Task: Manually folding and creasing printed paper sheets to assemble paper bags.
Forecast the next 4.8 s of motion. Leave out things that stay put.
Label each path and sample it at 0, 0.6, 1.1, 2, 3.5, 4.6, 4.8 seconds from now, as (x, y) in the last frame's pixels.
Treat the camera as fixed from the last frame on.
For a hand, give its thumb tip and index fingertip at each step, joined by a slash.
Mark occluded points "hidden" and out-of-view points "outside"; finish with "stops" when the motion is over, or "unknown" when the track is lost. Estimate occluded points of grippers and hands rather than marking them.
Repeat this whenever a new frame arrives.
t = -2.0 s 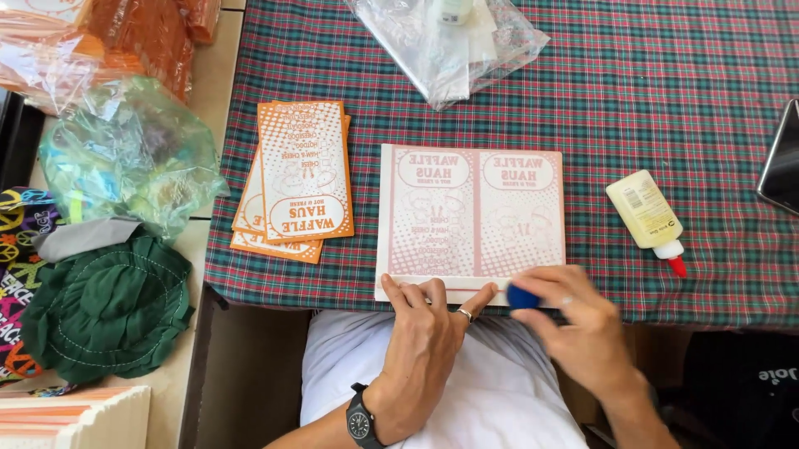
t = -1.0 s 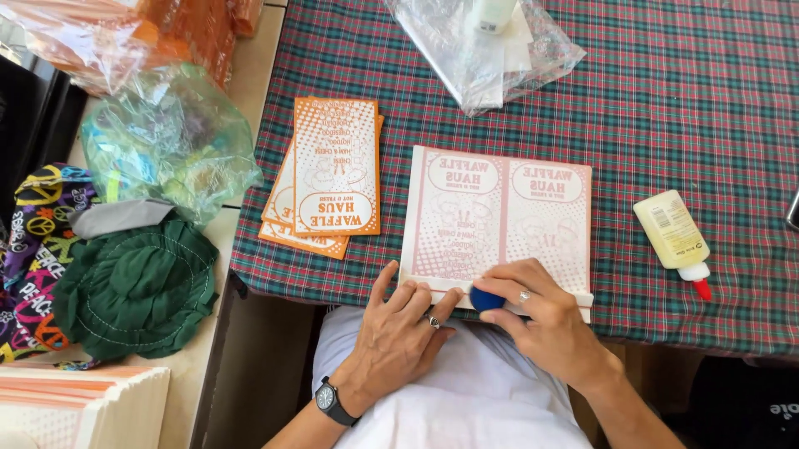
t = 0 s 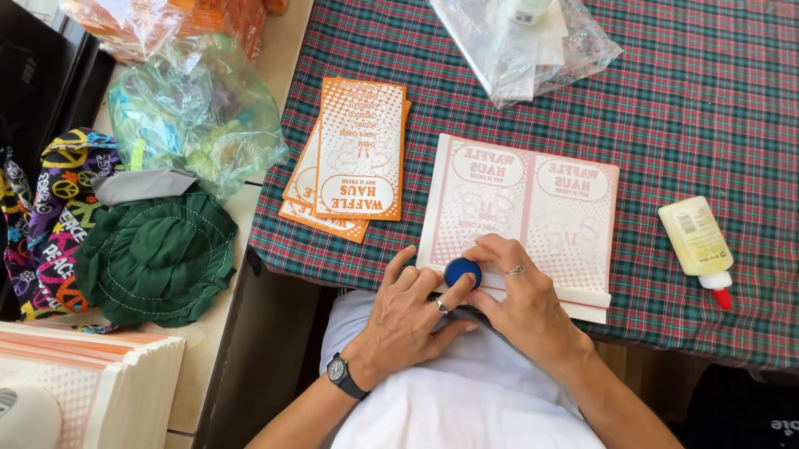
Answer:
round blue cap: (462, 274) (469, 282) (404, 260) (394, 247) stops
left hand: (477, 322)/(473, 276) (489, 299)/(477, 286) (419, 274)/(410, 264) (407, 261)/(404, 255) (465, 300)/(482, 282) (465, 277)/(452, 310) (488, 271)/(473, 287)
right hand: (463, 288)/(478, 244) (496, 299)/(493, 290) (496, 300)/(493, 292) (498, 296)/(496, 291) (462, 309)/(473, 298) (503, 296)/(517, 284) (514, 278)/(512, 280)

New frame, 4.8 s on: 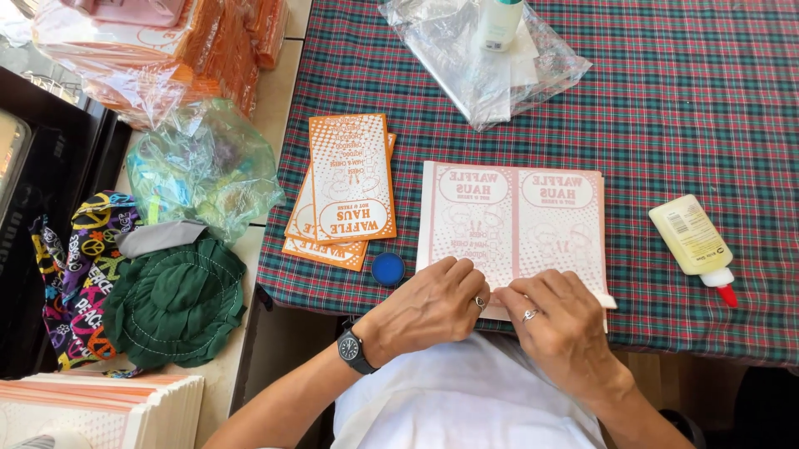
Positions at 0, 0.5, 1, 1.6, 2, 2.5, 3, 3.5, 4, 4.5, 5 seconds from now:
printed Waffle Haus paper bag sheet: (514, 234) (502, 231) (491, 217) (500, 218) (497, 218) (495, 217) (495, 215) (495, 213) (496, 214) stops
left hand: (477, 286)/(465, 301) (441, 284)/(452, 269) (500, 299)/(497, 314) (514, 306)/(519, 333) (540, 291)/(530, 302) (538, 295)/(537, 300) (539, 291)/(539, 289) (540, 290)/(537, 287) (539, 285)/(538, 277) (495, 290)/(474, 293) (450, 282)/(428, 292)
right hand: (501, 290)/(501, 292) (550, 272)/(542, 272) (564, 288)/(560, 277) (572, 304)/(574, 299) (562, 307)/(567, 303) (570, 297)/(571, 302) (569, 296)/(573, 305) (568, 294)/(575, 305) (598, 322)/(570, 308) (546, 336)/(542, 304) (523, 333)/(528, 298)

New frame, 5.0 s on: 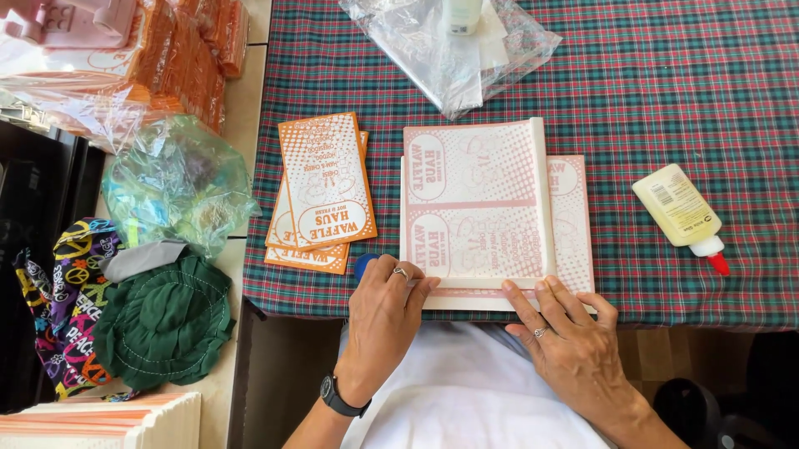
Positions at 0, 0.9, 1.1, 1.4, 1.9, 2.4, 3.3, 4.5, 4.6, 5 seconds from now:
round blue cap: (367, 268) (367, 268) (367, 268) (367, 268) (367, 268) (367, 268) (367, 268) (367, 268) (367, 268) (399, 276)
left hand: (429, 278)/(408, 289) (423, 278)/(412, 282) (423, 277)/(408, 284) (418, 279)/(408, 273) (423, 281)/(412, 280) (423, 276)/(400, 286) (420, 269)/(397, 277) (448, 297)/(432, 283) (444, 282)/(424, 285) (368, 267)/(390, 255)
right hand: (508, 322)/(509, 286) (507, 318)/(506, 285) (509, 317)/(506, 285) (509, 317)/(507, 285) (508, 316)/(505, 286) (509, 315)/(504, 287) (509, 314)/(505, 285) (494, 312)/(491, 286) stops

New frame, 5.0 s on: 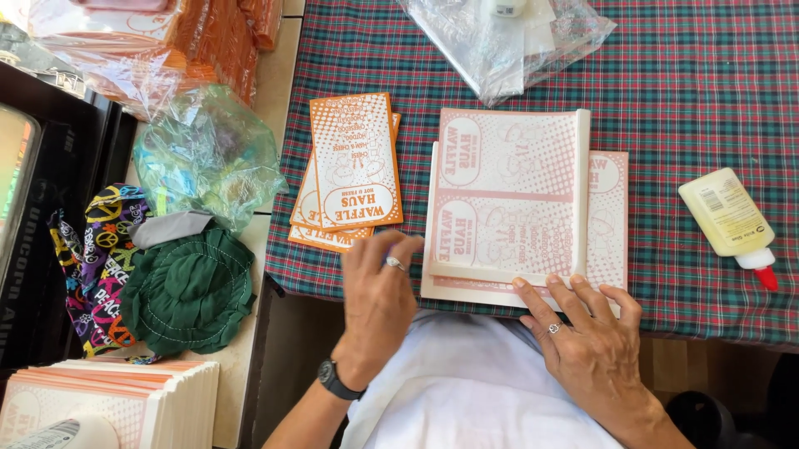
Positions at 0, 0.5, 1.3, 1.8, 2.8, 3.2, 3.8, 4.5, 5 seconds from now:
round blue cap: (426, 259) (477, 279) (431, 269) hidden hidden hidden (522, 286) (602, 296) (569, 266)
printed Waffle Haus paper bag sheet: (511, 197) (508, 194) (508, 194) (508, 194) (508, 194) (508, 194) (508, 194) (508, 194) (490, 210)
left hand: (396, 252)/(418, 242) (496, 300)/(500, 277) (435, 284)/(438, 255) (447, 295)/(456, 285) (537, 303)/(538, 284) (416, 265)/(407, 240) (499, 307)/(486, 276) (496, 308)/(487, 279) (522, 317)/(534, 301)
right hand: (524, 312)/(521, 284) (526, 311)/(519, 282) (532, 319)/(535, 281) (545, 312)/(580, 267) (541, 317)/(563, 276) (540, 319)/(560, 276) (500, 316)/(523, 287) (579, 306)/(598, 307) (543, 272)/(560, 266)

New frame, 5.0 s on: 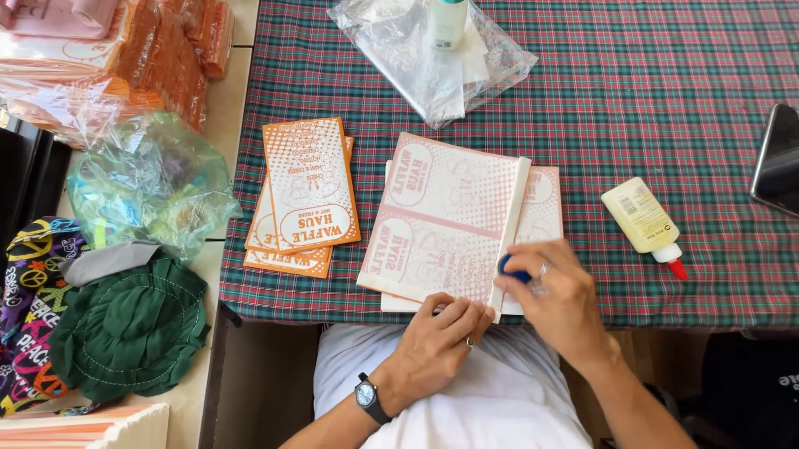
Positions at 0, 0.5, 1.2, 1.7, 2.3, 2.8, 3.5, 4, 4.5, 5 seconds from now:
round blue cap: (514, 268) (585, 164) (593, 208) stops
printed Waffle Haus paper bag sheet: (444, 224) (442, 227) (444, 271) (438, 311) (442, 310) (446, 316) (454, 311) (544, 269) (475, 234) (475, 233)
left hand: (480, 322)/(490, 306) (501, 318)/(488, 319) (491, 300)/(500, 288) (475, 267)/(483, 259) (450, 253)/(443, 255) (456, 276)/(449, 264) (458, 274)/(453, 268) (522, 289)/(544, 275) (433, 300)/(444, 300) (447, 303)/(451, 291)
right hand: (496, 278)/(510, 272) (557, 163)/(582, 163) (514, 271)/(509, 260) (499, 304)/(486, 287) (519, 319)/(514, 312) (521, 328)/(520, 317) (510, 335)/(518, 293) (610, 279)/(623, 278) (515, 301)/(502, 298) (508, 303)/(498, 294)

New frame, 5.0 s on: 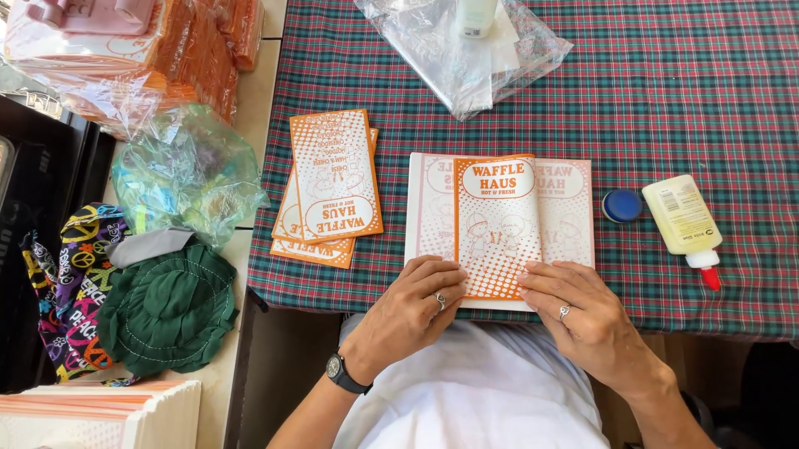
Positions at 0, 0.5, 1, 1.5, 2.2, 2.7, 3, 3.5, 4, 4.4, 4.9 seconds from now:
round blue cap: (622, 206) (622, 206) (617, 208) (517, 285) (484, 290) (537, 285) (579, 286) (531, 234) (509, 236) (561, 294) (548, 211)
left hand: (465, 299)/(470, 287) (468, 292)/(470, 286) (466, 289)/(468, 285) (467, 286)/(470, 278) (465, 285)/(472, 275) (465, 284)/(469, 280) (462, 280)/(468, 283) (444, 294)/(511, 287) (460, 282)/(479, 240) (460, 281)/(477, 238) (462, 283)/(494, 285)
right hand: (529, 302)/(519, 292) (531, 301)/(523, 295) (607, 221)/(608, 204) (508, 301)/(508, 284) (471, 303)/(474, 285) (517, 293)/(528, 275) (560, 295)/(570, 281) (505, 246)/(526, 229) (489, 249)/(497, 232) (540, 307)/(548, 290) (526, 221)/(541, 204)

